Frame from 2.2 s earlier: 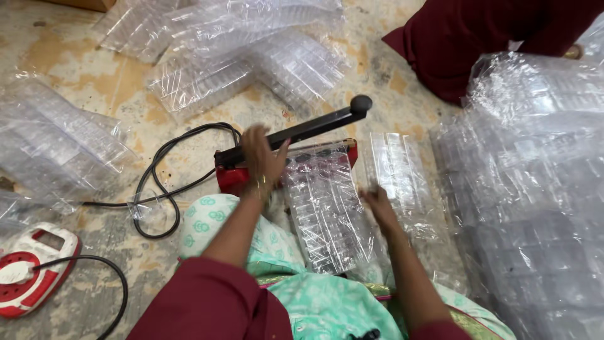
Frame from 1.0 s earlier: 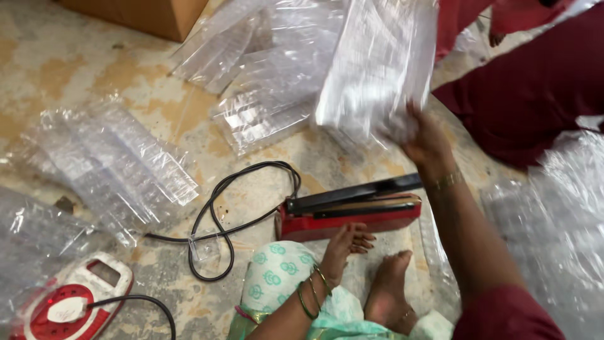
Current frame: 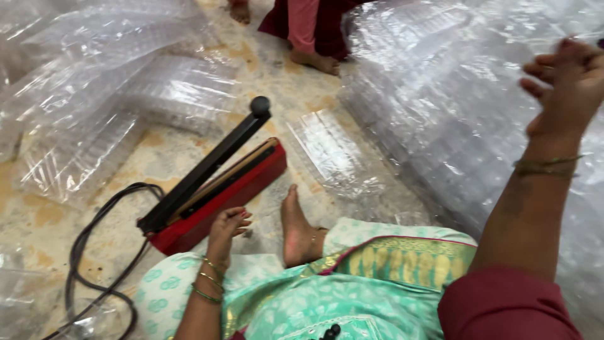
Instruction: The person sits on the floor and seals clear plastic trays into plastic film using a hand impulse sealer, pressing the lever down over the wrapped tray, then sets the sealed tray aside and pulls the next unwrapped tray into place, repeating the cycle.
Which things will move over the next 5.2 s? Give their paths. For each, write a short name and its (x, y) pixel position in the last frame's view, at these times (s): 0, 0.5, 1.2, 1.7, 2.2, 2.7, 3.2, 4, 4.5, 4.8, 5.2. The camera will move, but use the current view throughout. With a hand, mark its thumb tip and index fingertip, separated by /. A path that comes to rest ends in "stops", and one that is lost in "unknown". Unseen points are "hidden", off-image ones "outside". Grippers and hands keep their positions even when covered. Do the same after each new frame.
clear trays in plastic film: hidden (512, 43) (497, 115) (305, 213) (349, 249) (326, 213) (333, 182) (320, 185) (285, 216) (266, 230) (264, 228)
left hand: (239, 215)/(242, 211) (232, 222)/(230, 217) (278, 211)/(257, 179) (280, 232)/(246, 185) (292, 229)/(298, 216) (279, 146)/(278, 138) (295, 100)/(286, 101) (251, 127)/(245, 126) (208, 168)/(204, 169) (189, 179)/(184, 181) (200, 176)/(193, 178)
right hand: (572, 42)/(567, 46) outside/(547, 22) (601, 41)/(532, 73) (409, 124)/(390, 172) (439, 207)/(421, 196) (341, 248)/(338, 216) (356, 206)/(352, 196) (347, 204)/(342, 196) (330, 223)/(323, 214) (311, 223)/(304, 220) (322, 186)/(317, 190)

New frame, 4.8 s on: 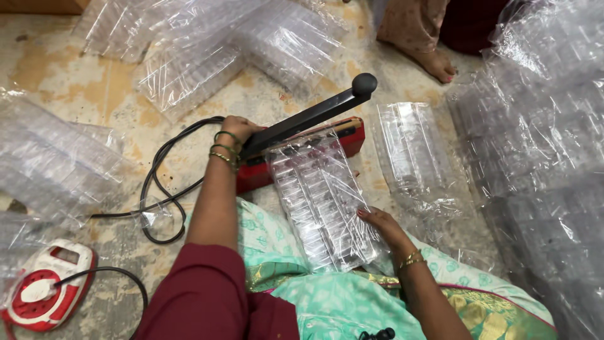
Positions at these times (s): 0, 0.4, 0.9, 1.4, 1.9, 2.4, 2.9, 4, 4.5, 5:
red and black impulse sealer: (293, 146) (293, 146) (293, 148) (293, 156) (290, 159) (291, 156) (290, 144) (284, 150) stops
clear trays in plastic film: (321, 203) (321, 200) (323, 198) (323, 198) (323, 198) (323, 198) (323, 198) (357, 181) outside outside
left hand: (267, 129)/(261, 129) (277, 129)/(269, 129) (282, 141)/(273, 143) (276, 150)/(264, 153) (272, 152)/(261, 155) (274, 149)/(263, 151) (259, 127)/(243, 120) (320, 201)/(311, 155) (307, 182)/(317, 167) (316, 185)/(328, 173)
right hand: (363, 213)/(357, 208) (391, 181)/(383, 183) (360, 71)/(355, 91) (352, 94)/(355, 111) (347, 97)/(352, 114) (349, 91)/(355, 109) (366, 159)/(368, 154) (395, 228)/(397, 203) outside/(334, 1) outside

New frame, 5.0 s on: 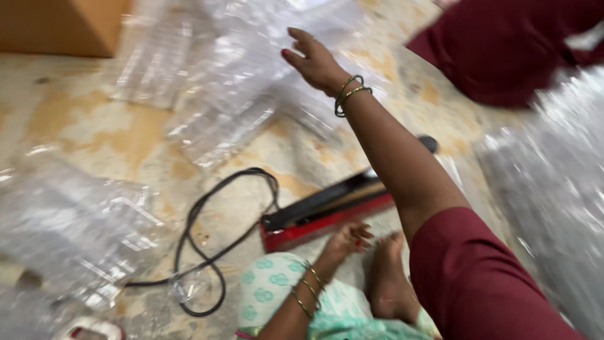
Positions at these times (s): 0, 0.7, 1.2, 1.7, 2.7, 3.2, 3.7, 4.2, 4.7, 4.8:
clear trays in plastic film: hidden outside outside outside outside (541, 286) (449, 241) (398, 251) (393, 262) (389, 266)
left hand: (358, 241)/(365, 226) (328, 242)/(329, 230) (325, 240)/(326, 227) (435, 305)/(415, 223) (449, 295)/(459, 288) (528, 174)/(526, 173) (410, 140)/(397, 138) (329, 162)/(317, 163) (316, 174)/(303, 175) (318, 173)/(304, 174)
right hand: (277, 46)/(283, 20) outside outside unknown

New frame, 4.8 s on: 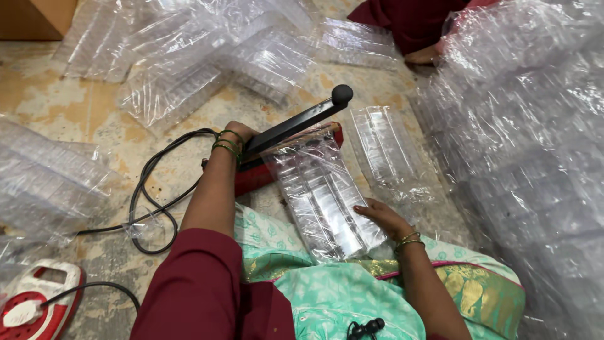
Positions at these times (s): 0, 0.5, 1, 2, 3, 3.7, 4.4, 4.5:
left hand: (267, 135)/(255, 137) (274, 135)/(262, 140) (272, 140)/(265, 142) (268, 152)/(260, 156) (266, 147)/(256, 154) (269, 143)/(259, 149) (291, 181)/(267, 175) (300, 192)/(279, 191)
right hand: (357, 209)/(354, 203) (375, 209)/(375, 200) (330, 72)/(336, 87) (326, 107)/(332, 120) (324, 104)/(331, 117) (326, 100)/(335, 108) (369, 221)/(373, 211) (366, 218)/(364, 210)

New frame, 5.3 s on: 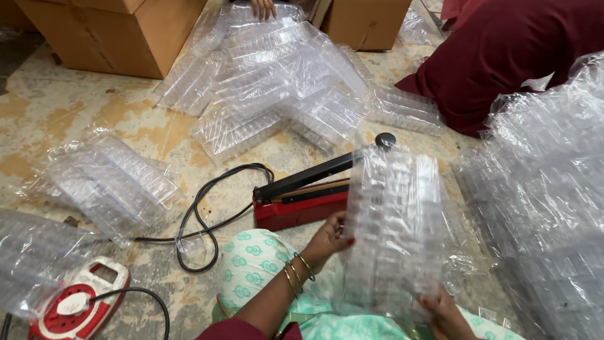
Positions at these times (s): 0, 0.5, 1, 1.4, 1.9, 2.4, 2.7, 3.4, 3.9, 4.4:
clear trays in plastic film: (392, 231) (328, 91) (260, 83) hidden hidden hidden hidden hidden hidden hidden
clear trays in plastic film: hidden hidden hidden hidden hidden outside outside outside outside (410, 264)
left hand: (349, 239)/(352, 218) (350, 231)/(355, 235) (366, 248)/(366, 242) (346, 251)/(345, 245) (326, 262)/(319, 249) (328, 272)/(324, 259) (323, 275)/(319, 262) (321, 273)/(318, 261) (394, 273)/(381, 212) (364, 228)/(374, 226)
right hand: (424, 295)/(419, 270) (360, 126)/(358, 126) (296, 94)/(296, 85) (490, 253)/(491, 247) (461, 247)/(508, 250) (458, 252)/(493, 259) (526, 242)/(577, 248) outside outside (519, 267)/(495, 278)

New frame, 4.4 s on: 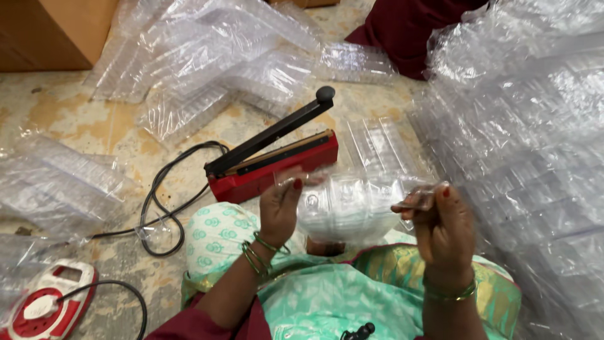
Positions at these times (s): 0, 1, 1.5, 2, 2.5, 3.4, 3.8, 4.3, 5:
clear trays in plastic film: (351, 206) (326, 208) (355, 167) (336, 191) (321, 209) (315, 204) (319, 209) stops
left hand: (306, 181)/(318, 178) (295, 177)/(291, 170) (320, 83)/(316, 82) (297, 123)/(288, 121) (257, 149)/(252, 148) (275, 140)/(267, 142) (277, 152)/(269, 156) (276, 157)/(268, 161) (274, 157)/(267, 161)
right hand: (449, 189)/(430, 204) (348, 236)/(357, 193) (373, 207)/(370, 193) (364, 213)/(361, 207) (365, 215)/(357, 214) (341, 74)/(344, 76) (332, 120)/(333, 125) (327, 122)/(334, 131) (325, 122)/(334, 131)

